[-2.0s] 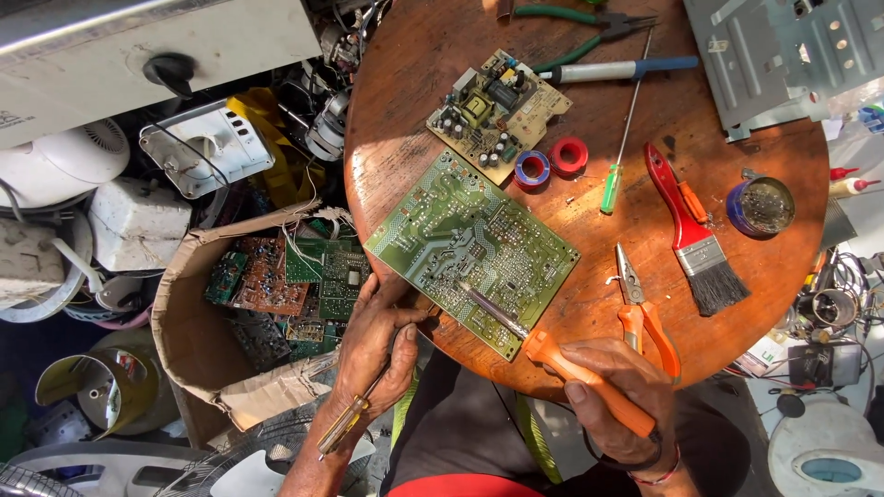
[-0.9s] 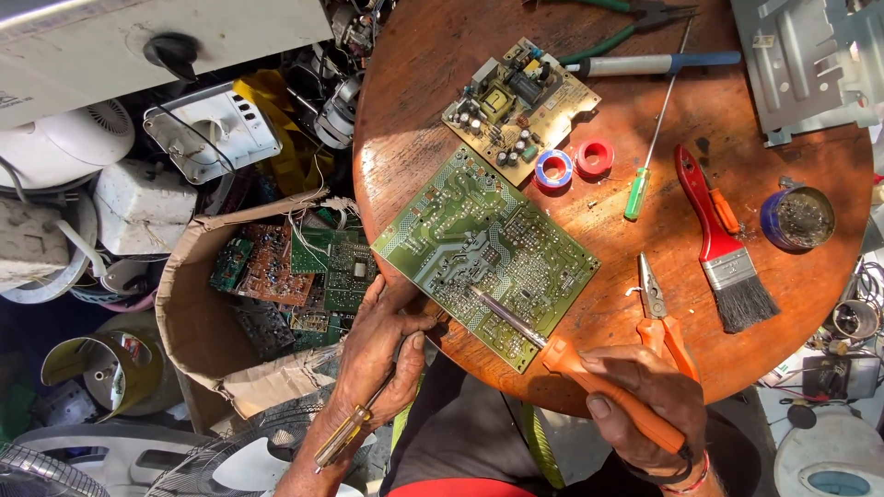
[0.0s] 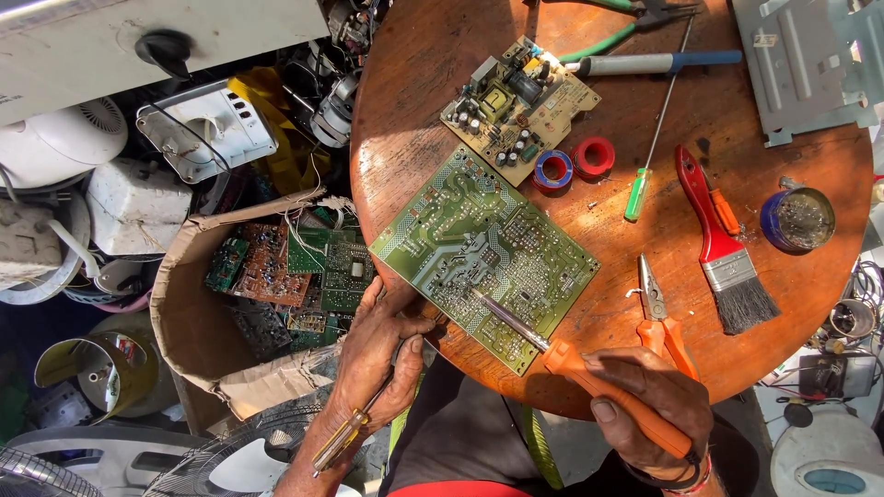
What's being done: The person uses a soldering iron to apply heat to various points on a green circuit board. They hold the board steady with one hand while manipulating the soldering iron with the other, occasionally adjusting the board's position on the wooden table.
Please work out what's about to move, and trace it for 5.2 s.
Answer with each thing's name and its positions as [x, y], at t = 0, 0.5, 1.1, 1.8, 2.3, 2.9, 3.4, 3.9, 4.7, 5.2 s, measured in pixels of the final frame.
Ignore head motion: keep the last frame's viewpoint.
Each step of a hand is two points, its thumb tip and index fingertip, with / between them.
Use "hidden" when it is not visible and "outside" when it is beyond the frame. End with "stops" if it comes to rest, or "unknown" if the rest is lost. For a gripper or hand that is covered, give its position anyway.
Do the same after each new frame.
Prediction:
large green circuit board with orange component side: [485, 255] [483, 254] [485, 257] [484, 257] [485, 256] [482, 256] [499, 254] [550, 250] [553, 267] [551, 263]
orange-handled soldering iron: [576, 369] [575, 368] [575, 367] [574, 369] [574, 369] [572, 368] [565, 329] [647, 281] [671, 292] [685, 291]
yellow-handled screwdriver: [358, 420] [357, 420] [357, 420] [359, 421] [358, 420] [359, 428] [396, 428] [433, 404] [529, 383] [535, 386]
left hand: [415, 337]/[430, 327] [413, 340]/[428, 330] [414, 337]/[430, 326] [416, 340]/[430, 326] [415, 339]/[431, 327] [417, 343]/[430, 323] [452, 332]/[465, 321] [501, 306]/[520, 280] [561, 295]/[516, 265] [562, 284]/[527, 265]
right hand: [601, 403]/[602, 360] [602, 405]/[607, 362] [605, 401]/[609, 357] [602, 407]/[604, 362] [598, 404]/[602, 362] [596, 402]/[597, 359] [563, 374]/[569, 351] [611, 319]/[633, 313] [644, 340]/[668, 330] [663, 340]/[686, 323]

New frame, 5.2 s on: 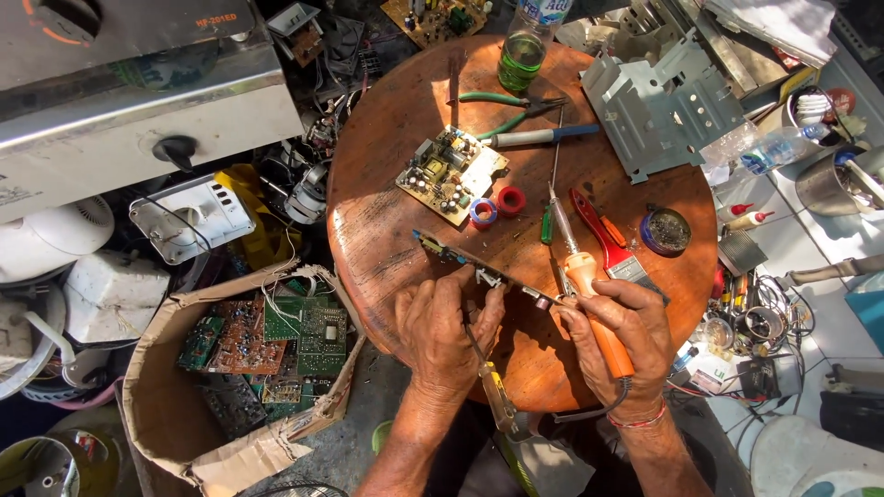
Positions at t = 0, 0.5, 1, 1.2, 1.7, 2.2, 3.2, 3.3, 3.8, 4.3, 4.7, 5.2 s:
large green circuit board with orange component side: [486, 271] [492, 248] [509, 248] [521, 264] [522, 286] [486, 301] [460, 312] stops
orange-handled soldering iron: [581, 276] [597, 254] [612, 228] [622, 230] [617, 256] [566, 291] [545, 350] [542, 352] [520, 359] [516, 359] [521, 358] [568, 410]
yellow-handled screwdriver: [489, 371] [399, 404] [411, 371] [426, 383] [452, 352] [428, 387] [357, 438] [360, 424] [407, 479] [398, 467] [418, 472] [411, 470]
left hand: [498, 287]/[469, 275] [436, 320]/[435, 297] [420, 289]/[413, 271] [443, 302]/[438, 283] [493, 275]/[468, 233] [462, 312]/[448, 266] [433, 379]/[443, 375] [439, 372]/[446, 364] [444, 392]/[436, 379] [441, 379]/[436, 375] [447, 382]/[443, 380] [445, 382]/[444, 379]
right hand: [576, 316]/[586, 298] [586, 284]/[603, 268] [604, 247]/[620, 243] [619, 241]/[632, 235] [599, 284]/[620, 278] [540, 354]/[560, 334] [530, 398]/[543, 388] [530, 403]/[535, 391] [523, 402]/[513, 395] [520, 402]/[509, 394] [501, 409]/[513, 394] [587, 464]/[597, 428]

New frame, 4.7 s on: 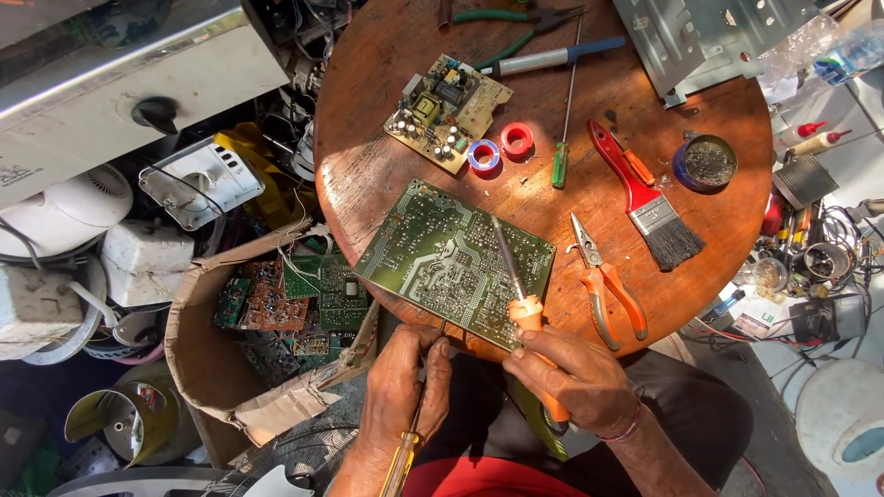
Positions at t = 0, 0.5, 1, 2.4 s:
orange-handled soldering iron: [528, 318] [573, 376] [553, 380] [567, 359]
right hand: [508, 369]/[517, 355] [591, 432]/[604, 396] [572, 424]/[581, 399] [587, 393]/[586, 380]

